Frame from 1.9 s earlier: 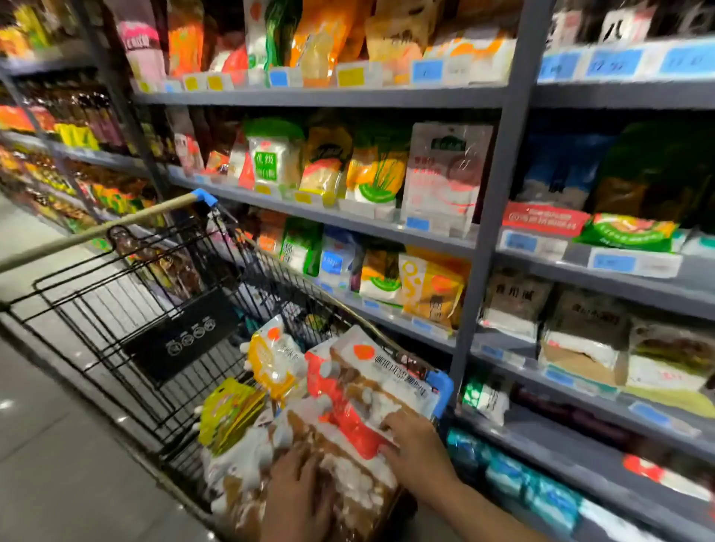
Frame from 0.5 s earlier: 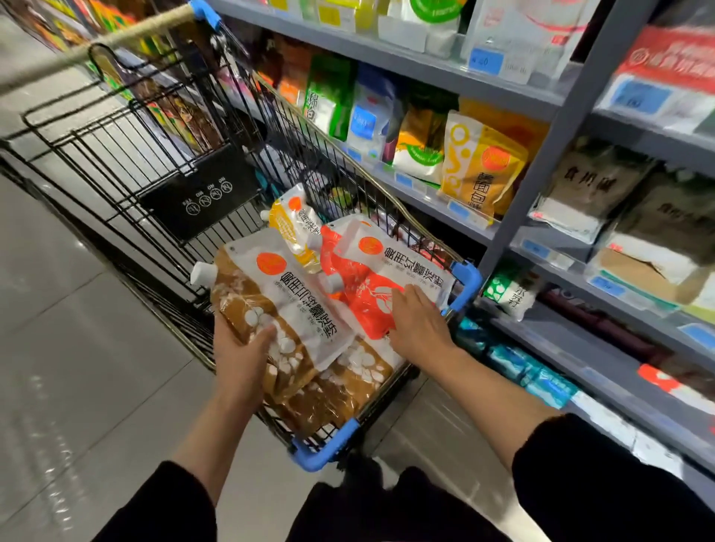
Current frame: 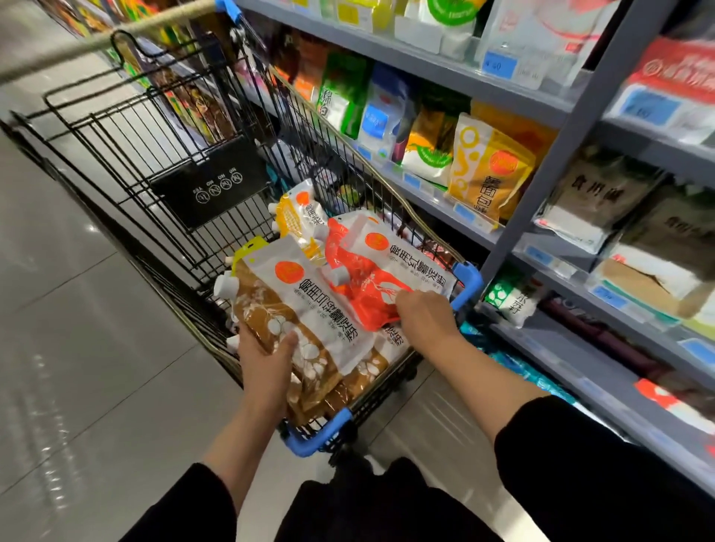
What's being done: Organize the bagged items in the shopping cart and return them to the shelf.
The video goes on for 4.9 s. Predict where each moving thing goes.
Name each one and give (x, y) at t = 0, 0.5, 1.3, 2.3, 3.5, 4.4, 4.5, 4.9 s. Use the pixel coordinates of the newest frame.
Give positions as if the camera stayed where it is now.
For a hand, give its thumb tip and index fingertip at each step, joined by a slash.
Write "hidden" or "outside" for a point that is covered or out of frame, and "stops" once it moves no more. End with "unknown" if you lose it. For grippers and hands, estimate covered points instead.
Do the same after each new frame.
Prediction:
brown and white potato starch pouch: (299, 322) (266, 342) (225, 272) (379, 248) (564, 382) stops
red and white sweet potato starch pouch: (382, 279) (315, 309) (284, 287) (446, 282) (606, 421) (626, 387) stops
red and white sweet potato starch pouch: hidden (373, 265) (371, 265) (579, 271) (671, 456) (688, 403) (689, 405) (701, 405)
left hand: (295, 330)/(264, 304) (277, 311)/(274, 299) (268, 302)/(235, 271) (410, 282)/(396, 237) (573, 409)/(581, 395) (602, 364)/(610, 355) stops
right hand: (405, 308)/(406, 303) (331, 344)/(319, 329) (371, 285)/(405, 246) (610, 278)/(630, 250) (696, 474)/outside (705, 419)/outside (683, 415)/(714, 415) (645, 399)/(659, 389)

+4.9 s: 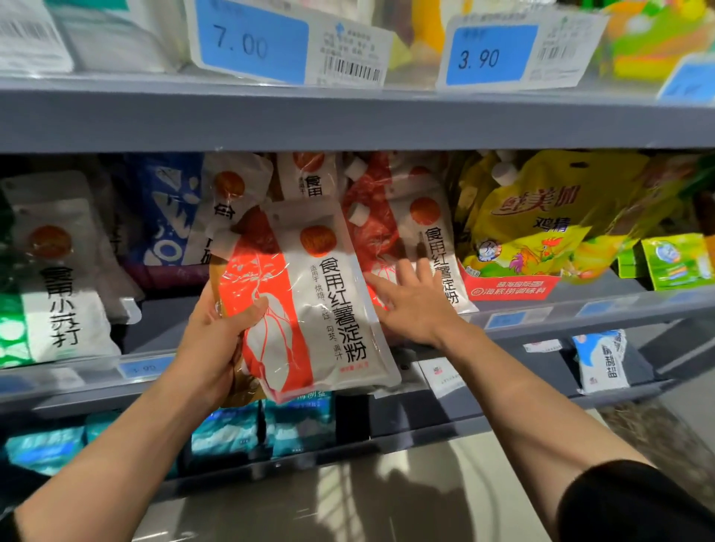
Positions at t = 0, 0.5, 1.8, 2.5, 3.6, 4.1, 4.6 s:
brown and white potato starch pouch: (237, 374) (231, 304) (292, 303) (303, 244) (294, 273) (291, 286) (291, 286)
red and white sweet potato starch pouch: (302, 300) (306, 313) (413, 240) (389, 256) stops
left hand: (268, 301)/(259, 270) (286, 309)/(266, 288) (247, 281)/(268, 290) (275, 276)/(262, 271) (265, 338)/(261, 292) unknown
right hand: (362, 297)/(369, 272) (323, 337)/(365, 297) (401, 303)/(414, 261) (323, 262)/(343, 265) (309, 344)/(314, 277) unknown

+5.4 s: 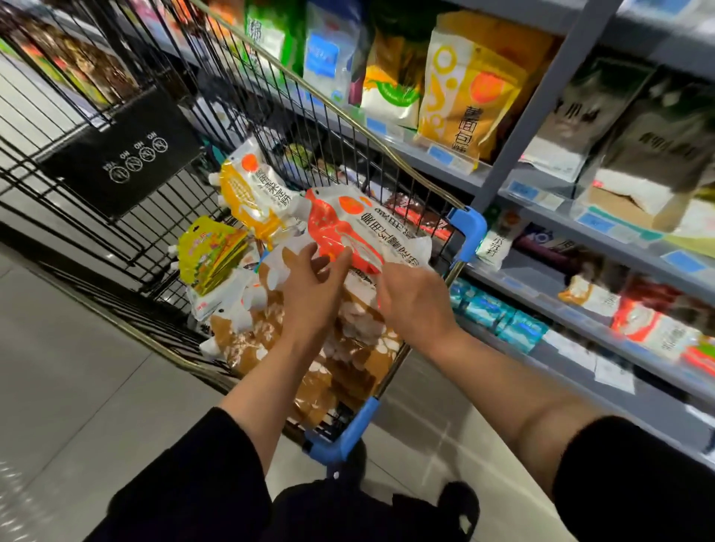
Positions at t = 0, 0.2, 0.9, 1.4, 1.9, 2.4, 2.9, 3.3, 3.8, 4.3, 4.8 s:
red and white sweet potato starch pouch: (360, 235) (338, 244) (209, 327) (224, 332) (228, 331) (194, 329) (139, 314) (117, 332) (131, 332) (125, 351) (150, 331)
brown and white potato starch pouch: (352, 318) (352, 318) (352, 318) (347, 295) (344, 309) (263, 311) (212, 330) (214, 345) (213, 350) (142, 378) (161, 345)
brown and white potato starch pouch: hidden hidden hidden hidden hidden (346, 375) (346, 375) (339, 315) (338, 255) (227, 339) (245, 334)
left hand: (350, 250)/(328, 239) (346, 267)/(302, 232) (189, 361)/(141, 315) (214, 360)/(165, 321) (218, 354)/(169, 315) (204, 327)/(169, 289) (212, 325)/(128, 283) (201, 345)/(118, 304) (207, 337)/(125, 302) (159, 336)/(120, 308) (230, 333)/(154, 309)
right hand: (385, 276)/(390, 290) (363, 293)/(362, 301) (328, 320)/(354, 271) (342, 326)/(383, 252) (361, 291)/(365, 264) (305, 267)/(318, 244) (331, 265)/(336, 267) (328, 327)/(370, 270) (354, 205)/(357, 211) (234, 346)/(263, 288) (248, 345)/(271, 285)

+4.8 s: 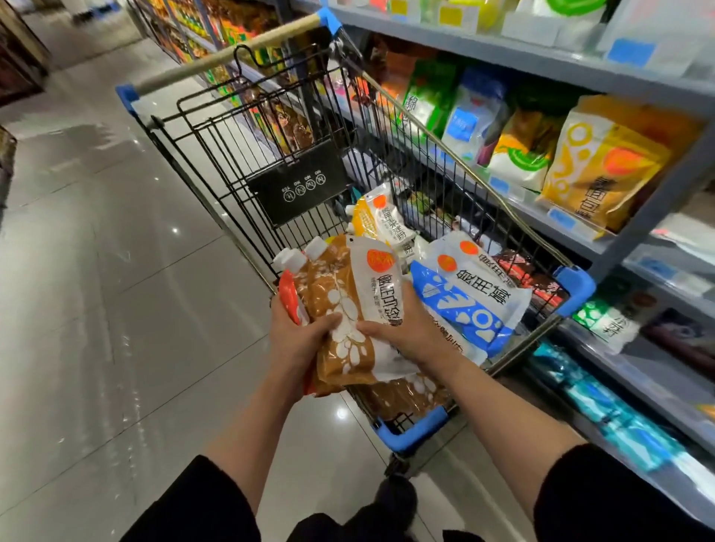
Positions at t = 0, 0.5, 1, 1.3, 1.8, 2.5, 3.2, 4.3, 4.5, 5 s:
red and white sweet potato starch pouch: (292, 300) (253, 296) (263, 266) (328, 191) (650, 305) (658, 403) (632, 353) (641, 353) stops
brown and white potato starch pouch: (306, 302) (268, 292) (278, 260) (344, 189) (683, 306) (669, 406) (642, 355) (653, 356) stops
brown and white potato starch pouch: (357, 313) (329, 298) (345, 277) (422, 222) outside outside (687, 397) (698, 402) (695, 401) (693, 398)
brown and white potato starch pouch: (413, 386) (406, 356) (434, 326) (535, 315) outside outside outside outside outside outside
left hand: (345, 313)/(299, 285) (306, 308)/(264, 282) (316, 285)/(286, 247) (379, 231)/(356, 179) (714, 387)/(679, 304) (680, 450)/(676, 411) (658, 386)/(651, 352) stops
right hand: (355, 325)/(380, 289) (395, 358)/(438, 323) (439, 292)/(440, 279) (549, 298)/(545, 271) outside outside outside outside outside outside

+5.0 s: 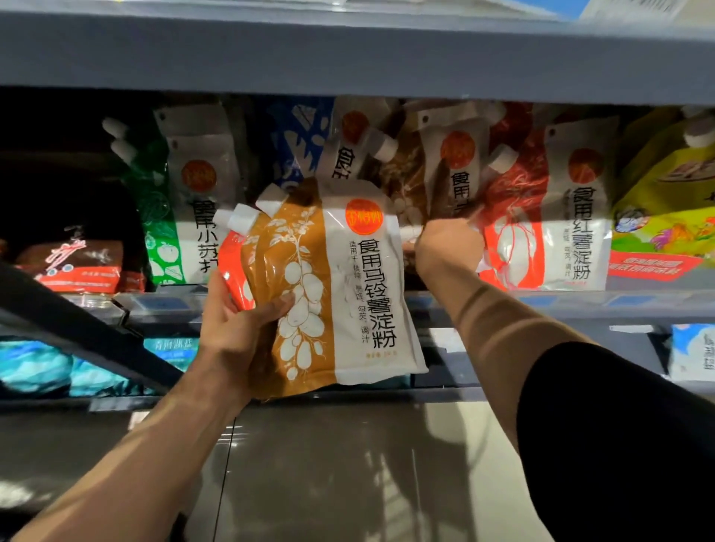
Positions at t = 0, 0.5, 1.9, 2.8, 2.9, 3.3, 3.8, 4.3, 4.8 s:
red and white sweet potato starch pouch: (235, 268) (245, 271) (205, 286) (260, 287) (274, 301) (278, 318) (316, 314) stops
brown and white potato starch pouch: (252, 257) (268, 266) (296, 306) (356, 317) (375, 312) (435, 219) (432, 217) (433, 207) (436, 205)
brown and white potato starch pouch: (333, 288) (347, 287) (431, 200) (458, 188) (458, 188) hidden hidden hidden hidden
left hand: (297, 296)/(257, 257) (311, 296)/(263, 265) (264, 299)/(234, 275) (314, 305)/(290, 287) (292, 289)/(287, 288) (242, 291)/(246, 289) (282, 283)/(286, 279) (287, 287)/(289, 280) (279, 283)/(290, 278)
right hand: (432, 239)/(438, 232) (362, 284)/(390, 276) (387, 283)/(415, 245) (371, 283)/(385, 271) (396, 278)/(406, 270) (490, 201)/(497, 186) (483, 201)/(489, 190) (396, 278)/(412, 232) (397, 266)/(425, 244)

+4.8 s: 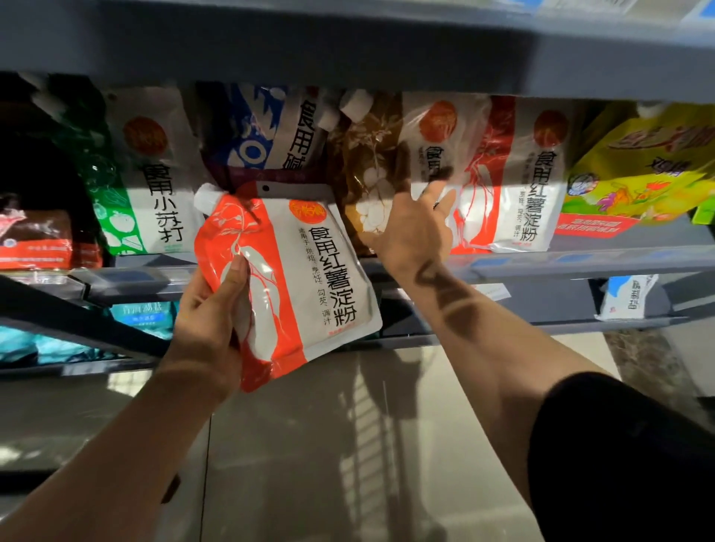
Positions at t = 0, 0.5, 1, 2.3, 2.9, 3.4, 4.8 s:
red and white sweet potato starch pouch: (285, 282) (447, 266) (506, 188) (486, 204) (486, 204) (486, 204) hidden
brown and white potato starch pouch: (402, 168) (381, 195) (381, 195) (381, 195) (381, 195) (381, 195) hidden
left hand: (245, 259)/(256, 253) (431, 260)/(439, 245) (492, 221)/(487, 198) (468, 404)/(481, 278) unknown
right hand: (363, 231)/(391, 208) (496, 288)/(497, 245) (556, 178)/(565, 175) (502, 360)/(521, 255) unknown

